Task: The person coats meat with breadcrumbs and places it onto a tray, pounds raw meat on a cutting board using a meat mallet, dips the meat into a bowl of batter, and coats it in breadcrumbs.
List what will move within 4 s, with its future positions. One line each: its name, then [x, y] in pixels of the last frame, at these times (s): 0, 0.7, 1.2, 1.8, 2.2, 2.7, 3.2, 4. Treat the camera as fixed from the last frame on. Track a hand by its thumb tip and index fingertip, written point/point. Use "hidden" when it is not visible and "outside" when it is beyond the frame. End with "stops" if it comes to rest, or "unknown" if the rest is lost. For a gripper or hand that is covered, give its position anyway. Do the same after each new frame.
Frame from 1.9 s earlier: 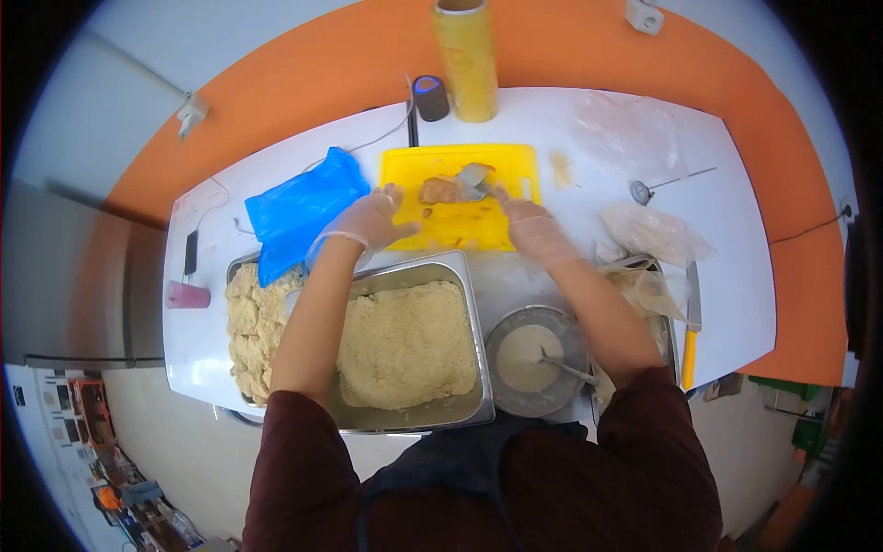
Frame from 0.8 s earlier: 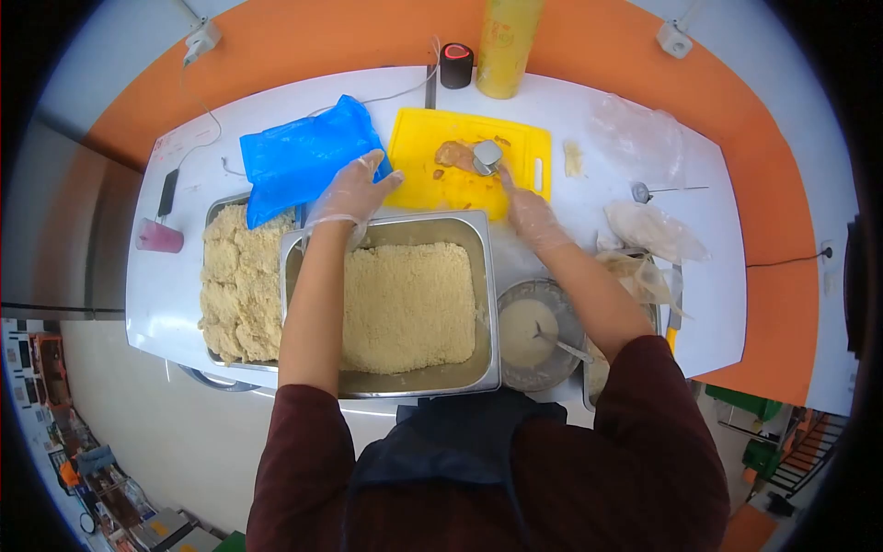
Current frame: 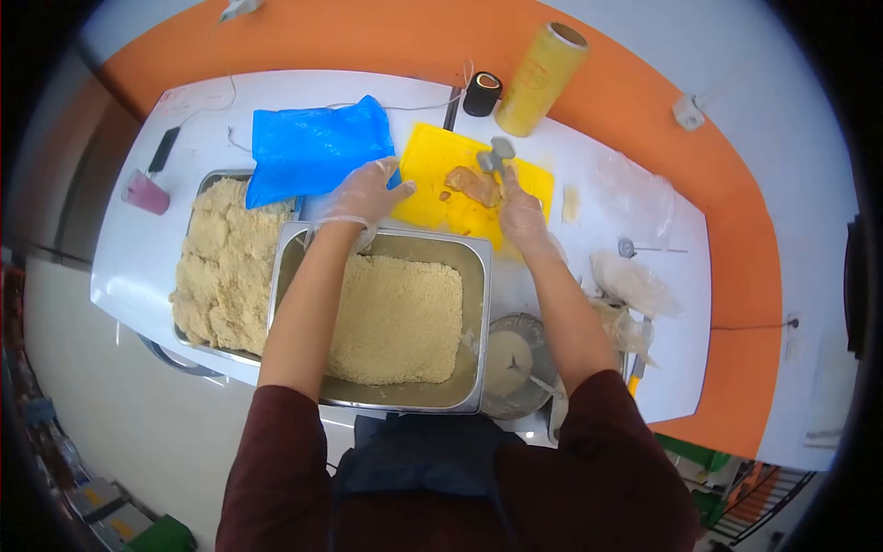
metal meat mallet: [502, 172] [493, 160] [511, 186] [505, 187] [548, 176] [606, 250] [594, 263] [495, 148]
piece of raw meat: [470, 185] [470, 185] [470, 185] [470, 185] [481, 188] [499, 190] [533, 157] [472, 171]
left hand: [411, 182]/[393, 158] [404, 183]/[389, 161] [406, 186]/[390, 166] [420, 193]/[402, 167] [457, 210]/[462, 187] [495, 186]/[488, 182] [529, 132]/[538, 133] [434, 136]/[437, 124]
right hand: [508, 192]/[510, 160] [475, 184]/[490, 149] [515, 215]/[514, 179] [514, 206]/[512, 168] [545, 205]/[548, 171] [599, 278]/[613, 249] [587, 295]/[602, 261] [498, 182]/[504, 148]

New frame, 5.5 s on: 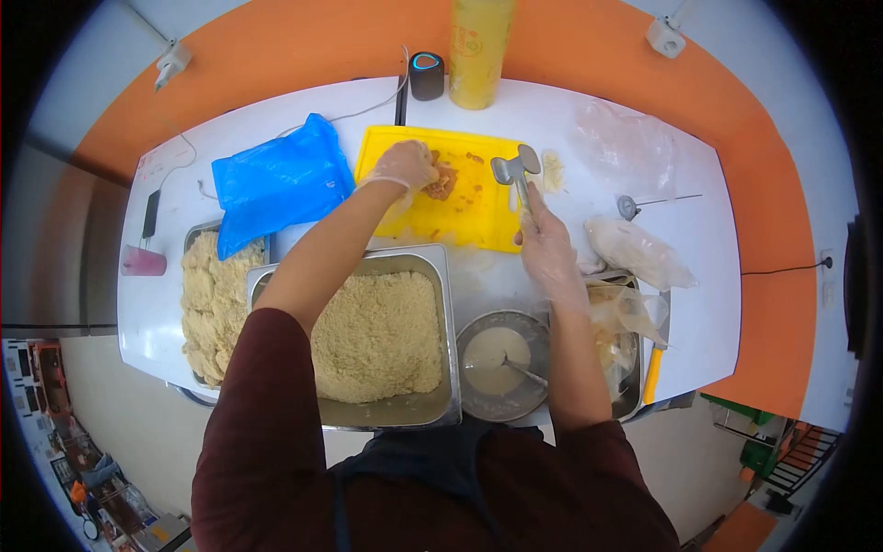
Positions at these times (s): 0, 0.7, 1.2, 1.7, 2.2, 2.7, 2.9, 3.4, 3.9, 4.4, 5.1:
metal meat mallet: [521, 186] [480, 169] [455, 190] [464, 171] [495, 172] [515, 187] [509, 189] [468, 155] [449, 174] [450, 178] [468, 178]
piece of raw meat: [440, 179] [429, 176] [418, 174] [424, 175] [431, 177] [450, 182] [438, 185] [426, 175] [423, 180] [425, 181] [431, 179]
left hand: [438, 167]/[428, 164] [409, 169]/[406, 159] [407, 175]/[407, 162] [405, 176]/[407, 163] [429, 162]/[423, 154] [452, 193]/[451, 184] [451, 179]/[450, 178] [423, 199]/[420, 196] [428, 206]/[432, 195] [422, 204]/[435, 186] [422, 178]/[418, 172]
right hand: [528, 215]/[533, 182] [497, 202]/[492, 174] [477, 220]/[466, 189] [476, 204]/[464, 171] [500, 207]/[497, 169] [510, 214]/[523, 186] [507, 212]/[516, 187] [478, 191]/[476, 161] [468, 206]/[456, 172] [467, 200]/[456, 170] [478, 197]/[481, 192]

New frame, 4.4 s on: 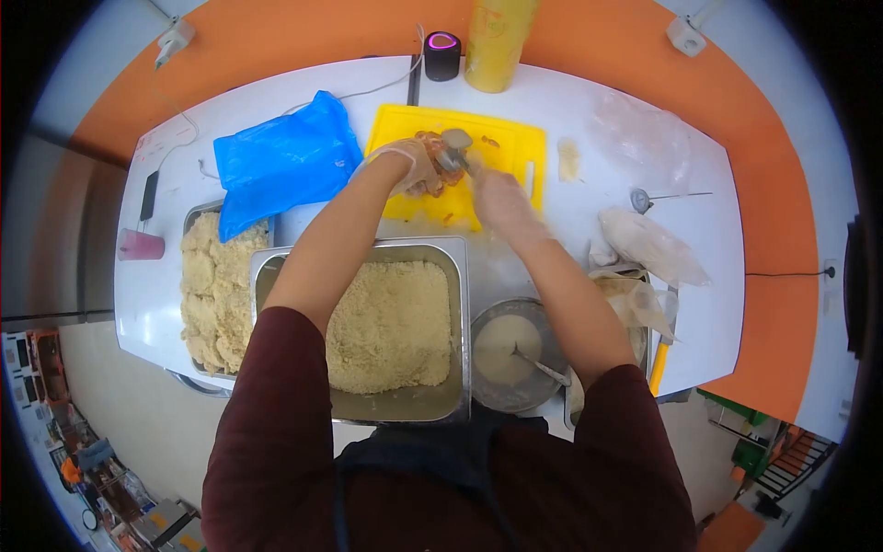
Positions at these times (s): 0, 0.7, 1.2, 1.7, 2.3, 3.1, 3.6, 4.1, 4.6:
metal meat mallet: [464, 161] [483, 162] [463, 169] [466, 162] [464, 164] [510, 157] [515, 170] stops
piece of raw meat: [441, 163] [447, 162] [430, 156] [431, 156] [431, 157] [450, 163] [448, 166] [445, 166] [552, 341]
left hand: [436, 187]/[449, 169] [436, 161]/[431, 154] [427, 141]/[421, 140] [425, 134]/[417, 135] [419, 124]/[408, 123] [455, 157]/[443, 143] [448, 159]/[446, 143] [452, 150]/[455, 147] [544, 334]/[553, 320]
right hand: [484, 185]/[473, 154] [495, 182]/[498, 177] [490, 201]/[473, 167] [486, 189]/[472, 156] [482, 192]/[469, 158] [523, 182]/[521, 148] [558, 223]/[568, 186] [587, 303]/[602, 266] [554, 390]/[556, 386]

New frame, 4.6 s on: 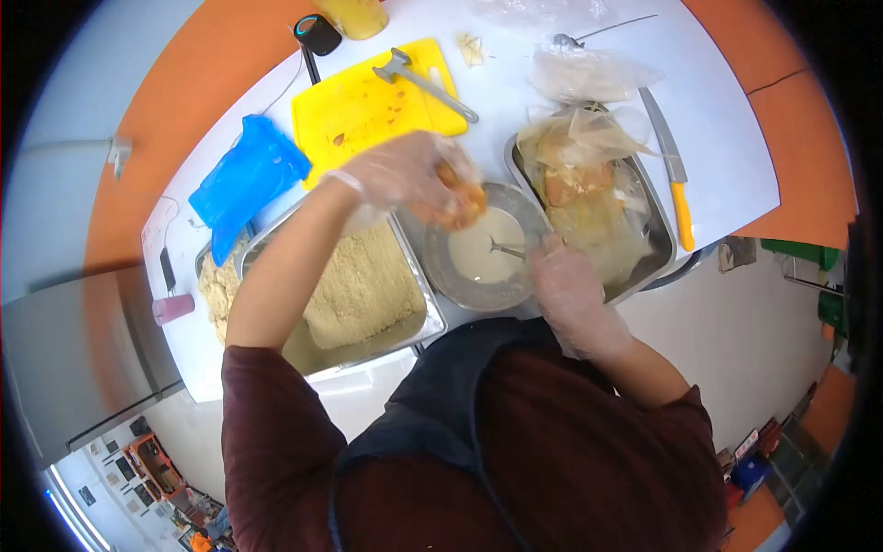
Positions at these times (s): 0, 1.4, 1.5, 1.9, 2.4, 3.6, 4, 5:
piece of raw meat: [459, 201] [480, 261] [480, 261] [476, 264] [478, 258] [484, 253] [484, 252] [497, 253]
metal spoon: [515, 251] hidden hidden [525, 244] [510, 249] [522, 247] [526, 229] [526, 237]
left hand: [457, 200]/[472, 184] [452, 192]/[446, 192] stops
right hand: [540, 267]/[541, 262] [530, 228]/[532, 226] [540, 221]/[537, 220] [551, 242]/[555, 240] [524, 253]/[531, 247] [547, 244]/[549, 240] [548, 235]/[549, 232] [552, 229]/[558, 224]

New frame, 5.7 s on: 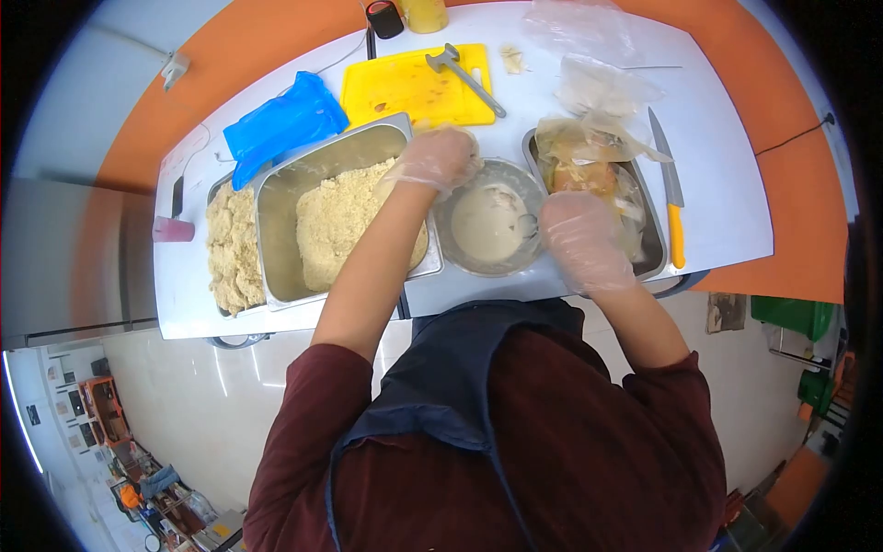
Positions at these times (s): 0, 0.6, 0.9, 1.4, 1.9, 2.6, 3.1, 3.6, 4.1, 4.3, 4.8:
piece of raw meat: [508, 213] [480, 208] [465, 223] [461, 220] [465, 216] [465, 210] [468, 206] [471, 206] [471, 205] stops
metal spoon: [533, 225] [506, 215] [502, 220] [496, 217] [496, 213] [496, 209] [501, 205] [501, 206] [505, 207] stops
left hand: [475, 156]/[467, 157] [475, 158]/[464, 156] [476, 158]/[470, 151] [449, 198]/[460, 188] [451, 199]/[449, 200] [449, 200]/[452, 198] [454, 195]/[454, 189] [463, 203]/[453, 192] [468, 208]/[453, 195] [453, 184]/[451, 171] [461, 208]/[455, 191]
right hand: [560, 216]/[561, 216] [528, 221]/[529, 219] [521, 218]/[526, 216] [522, 207]/[526, 211] [524, 202]/[527, 209] [520, 199]/[526, 203] [532, 197]/[530, 201] [527, 195]/[533, 201] [539, 196]/[540, 202] stops

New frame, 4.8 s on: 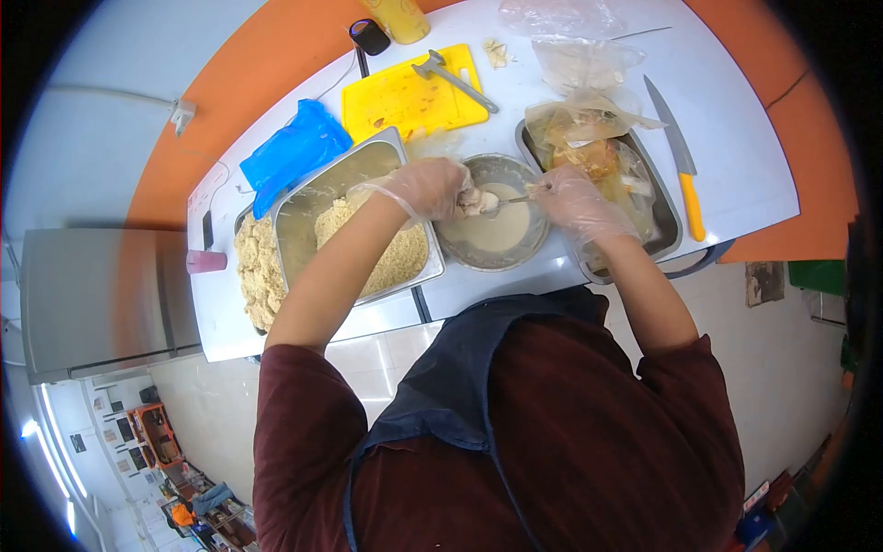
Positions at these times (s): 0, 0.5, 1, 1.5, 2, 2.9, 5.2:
piece of raw meat: [475, 201] [478, 199] [463, 190] [462, 172] [427, 177] [331, 239] hidden
metal spoon: [517, 200] [517, 201] [537, 210] [538, 210] [536, 209] [536, 209] hidden
left hand: [458, 210]/[451, 194] [469, 196]/[462, 188] [463, 183]/[463, 175] [454, 161]/[452, 155] [409, 165]/[408, 158] [296, 274]/[308, 239] [259, 221]/[299, 207]
right hand: [532, 188]/[541, 191] [536, 186]/[543, 193] [568, 191]/[579, 196] [555, 210]/[566, 204] [564, 200]/[573, 164] [423, 190]/[421, 147] [389, 239]/[394, 239]

